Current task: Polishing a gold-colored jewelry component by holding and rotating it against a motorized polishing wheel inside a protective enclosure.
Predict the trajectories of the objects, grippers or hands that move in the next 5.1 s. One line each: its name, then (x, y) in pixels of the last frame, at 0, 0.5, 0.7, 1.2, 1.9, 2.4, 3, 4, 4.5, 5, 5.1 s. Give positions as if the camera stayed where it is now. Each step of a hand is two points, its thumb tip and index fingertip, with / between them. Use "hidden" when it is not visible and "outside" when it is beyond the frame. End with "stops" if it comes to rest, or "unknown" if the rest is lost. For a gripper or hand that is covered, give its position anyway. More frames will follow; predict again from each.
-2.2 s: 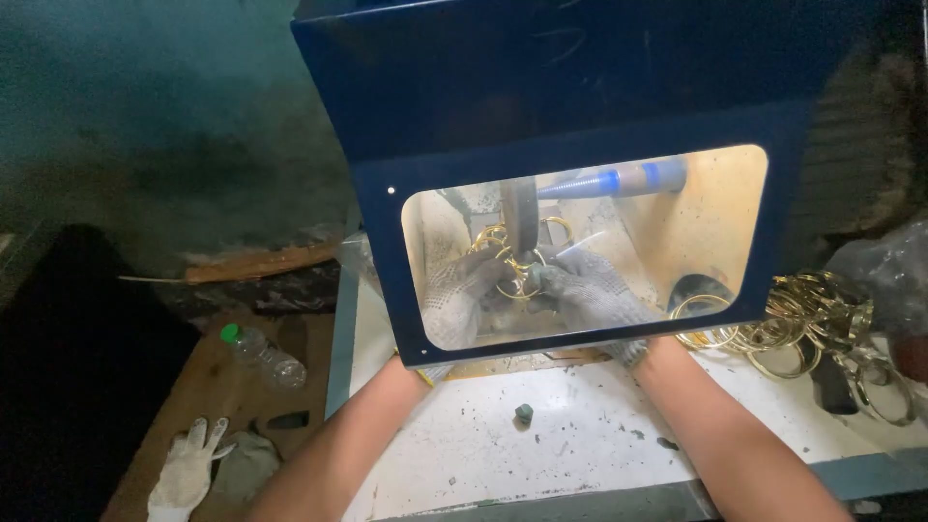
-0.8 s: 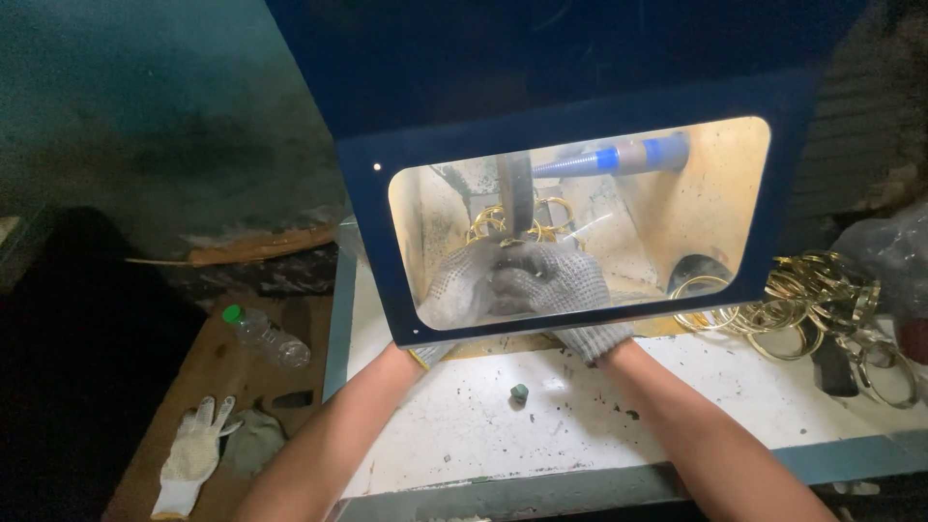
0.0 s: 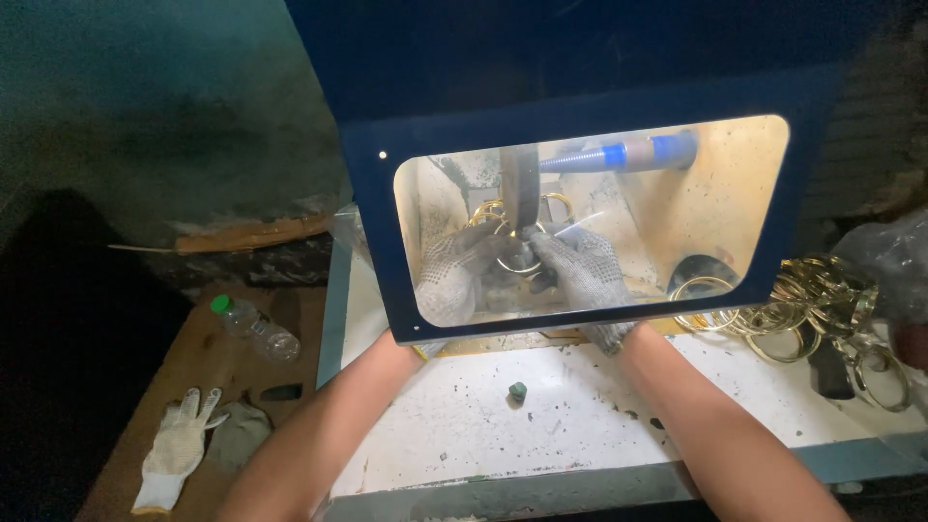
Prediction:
gold bangle: (519, 249) (496, 242) (497, 245) (504, 248) (503, 245) (500, 244) (521, 256) (505, 243) stops
left hand: (516, 238)/(510, 222) (519, 227)/(506, 215) (506, 235)/(492, 214) (505, 228)/(490, 206) (526, 235)/(513, 201) (513, 226)/(501, 200) (519, 233)/(504, 220) (510, 230)/(504, 210) (495, 223)/(495, 205) (496, 221)/(498, 220) (472, 230)/(492, 216)
right hand: (529, 232)/(531, 241) (492, 239)/(500, 249) (475, 254)/(482, 239) (507, 241)/(500, 230) (492, 223)/(482, 229) (494, 223)/(492, 232) (525, 250)/(523, 252) (498, 214)/(485, 236) (500, 227)/(497, 220) (507, 231)/(499, 232) (516, 243)/(501, 228)

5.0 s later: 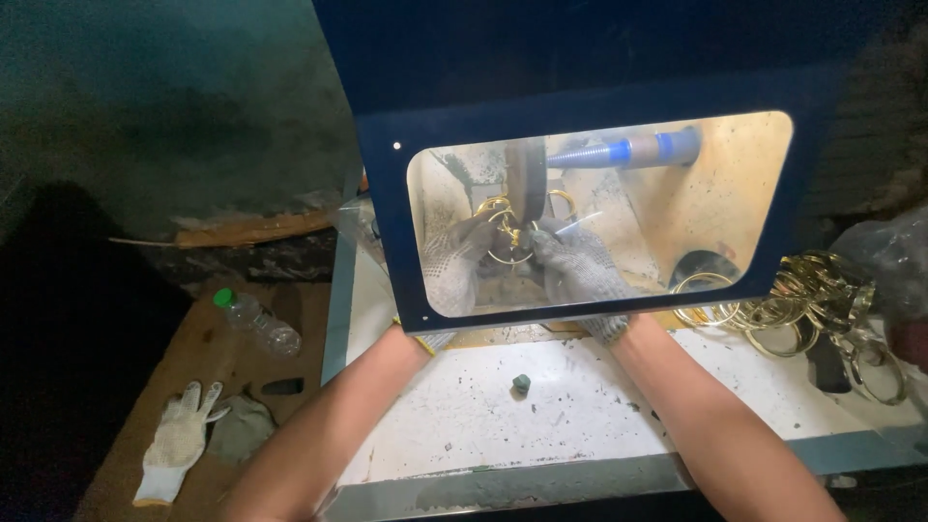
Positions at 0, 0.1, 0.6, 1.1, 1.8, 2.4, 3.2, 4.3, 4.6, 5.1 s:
gold bangle: (510, 241) (508, 241) (520, 234) (525, 242) (521, 232) (505, 223) (502, 226) (508, 218) stops
green polishing compound lump: (521, 384) (521, 384) (521, 384) (521, 384) (521, 384) (521, 384) (495, 340) hidden hidden hidden
left hand: (505, 215)/(505, 214) (481, 222)/(501, 210) (503, 213)/(505, 211) (515, 231)/(513, 228) (495, 242)/(500, 234) (460, 211)/(465, 203) (429, 262)/(434, 255) (454, 293)/(459, 287) stops
right hand: (515, 224)/(506, 226) (524, 236)/(509, 222) (489, 251)/(499, 240) (496, 252)/(513, 239) (486, 244)/(501, 237) (503, 356)/(502, 333) (500, 340)/(505, 317) (511, 237)/(531, 203) (490, 192)/(525, 161) (504, 196)/(531, 171)

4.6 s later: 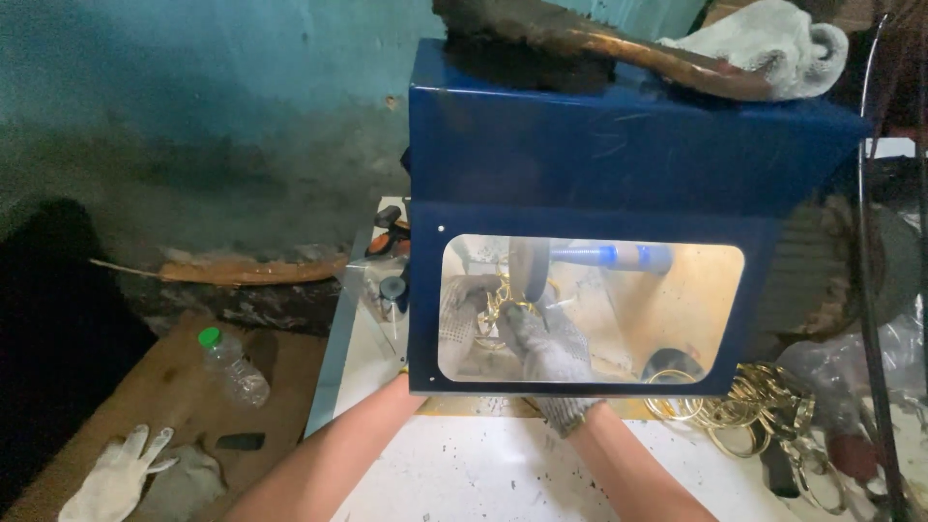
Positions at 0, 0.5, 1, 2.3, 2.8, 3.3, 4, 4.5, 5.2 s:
gold bangle: (499, 300) (495, 305) (493, 306) (497, 313) (506, 327) (518, 330) stops
left hand: (442, 373)/(448, 367) (444, 378)/(448, 373) (447, 387)/(453, 383) (480, 352)/(482, 351) (493, 335)/(495, 336) (493, 327)/(502, 338) (484, 319)/(493, 315) (501, 324)/(506, 337) (506, 319)/(508, 326)
right hand: (501, 288)/(529, 265) (510, 293)/(532, 273) (513, 294)/(531, 268) (506, 400)/(497, 374) (487, 347)/(496, 323) (501, 352)/(510, 341) (509, 338)/(513, 341) (496, 339)/(509, 335) (498, 345)/(513, 335)

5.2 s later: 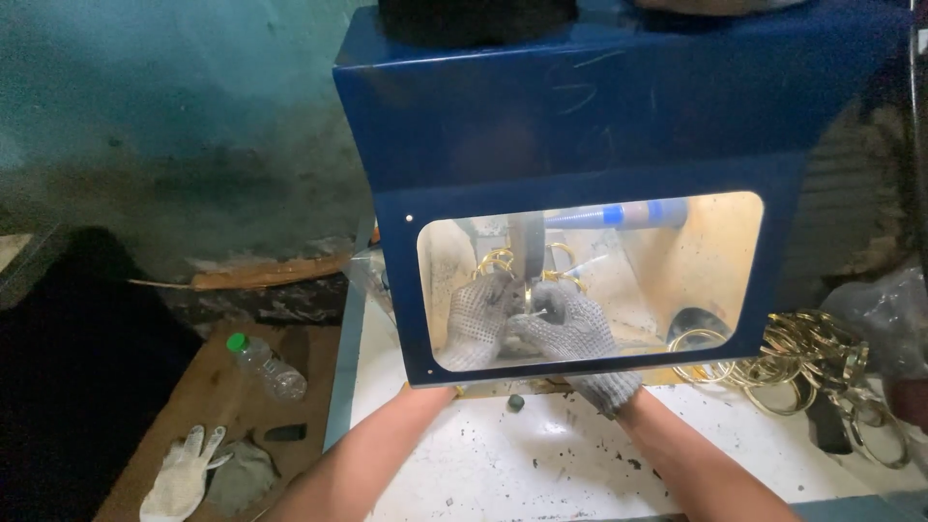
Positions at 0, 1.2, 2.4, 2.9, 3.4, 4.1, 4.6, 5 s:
left hand: (515, 287)/(519, 294) (512, 277)/(519, 287) (512, 286)/(517, 286) (516, 285)/(521, 279) (516, 289)/(519, 290) (520, 289)/(519, 293) (520, 286)/(525, 285) (524, 278)/(523, 272)

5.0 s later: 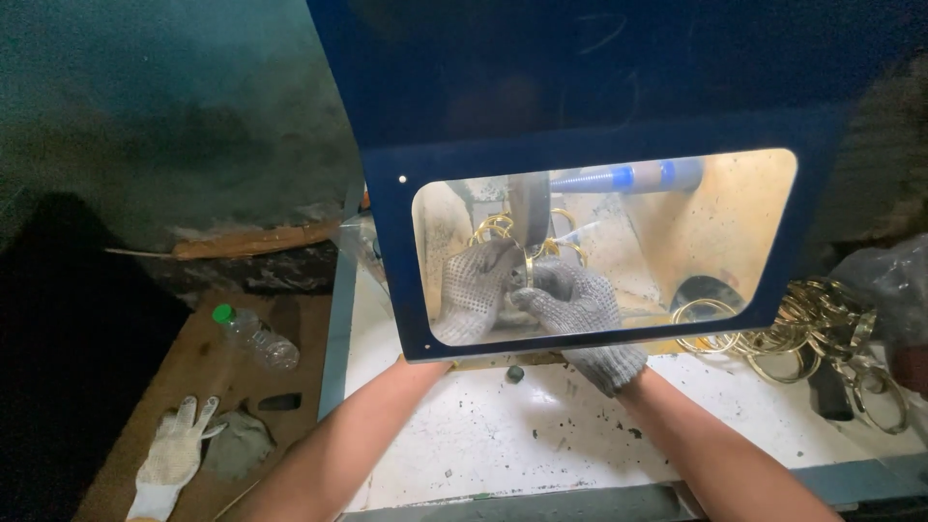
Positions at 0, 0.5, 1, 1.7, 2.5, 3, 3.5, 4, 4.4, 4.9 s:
left hand: (522, 246)/(521, 240) (523, 250)/(522, 252) (513, 264)/(514, 265) (517, 254)/(522, 255) (514, 266)/(515, 264) stops
right hand: (500, 284)/(508, 268) (502, 289)/(507, 279) (506, 274)/(514, 269) (508, 265)/(520, 269) (499, 280)/(509, 267) (515, 277)/(522, 282) (514, 272)/(521, 277) (513, 285)/(521, 275) (509, 279)/(517, 275) (500, 281)/(510, 277)

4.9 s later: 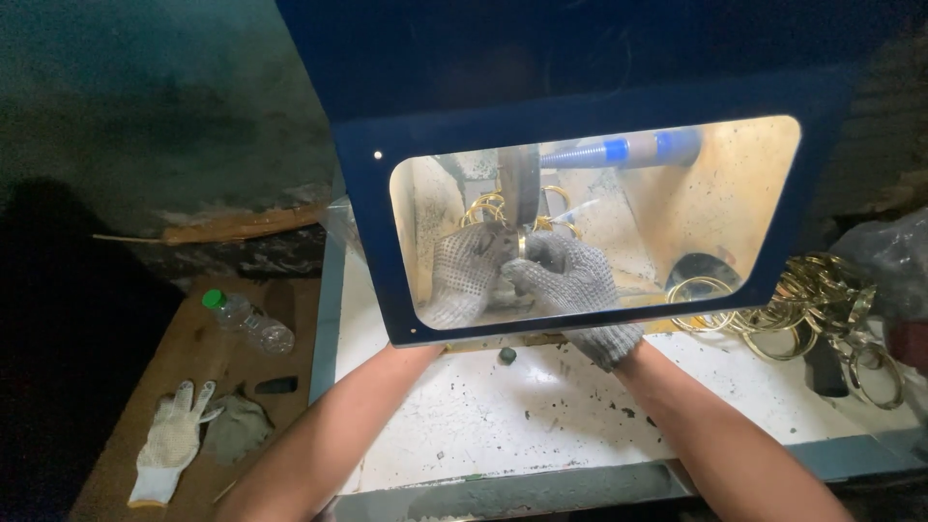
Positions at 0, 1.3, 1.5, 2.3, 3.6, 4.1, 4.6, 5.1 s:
gold bangle: (522, 246) (522, 251) (520, 251) (528, 248) (508, 241) (501, 235) (513, 258) (520, 253)
left hand: (506, 240)/(508, 242) (500, 250)/(498, 245) (505, 245)/(503, 240) (518, 242)/(517, 233) (498, 223)/(497, 212) (489, 214)/(488, 201) (503, 227)/(504, 228) (519, 231)/(517, 232)
right hand: (489, 261)/(501, 257) (489, 259)/(509, 244) (491, 256)/(509, 242) (536, 248)/(526, 237) (514, 223)/(525, 222) (502, 253)/(508, 246) (481, 282)/(497, 264) (495, 261)/(500, 251)

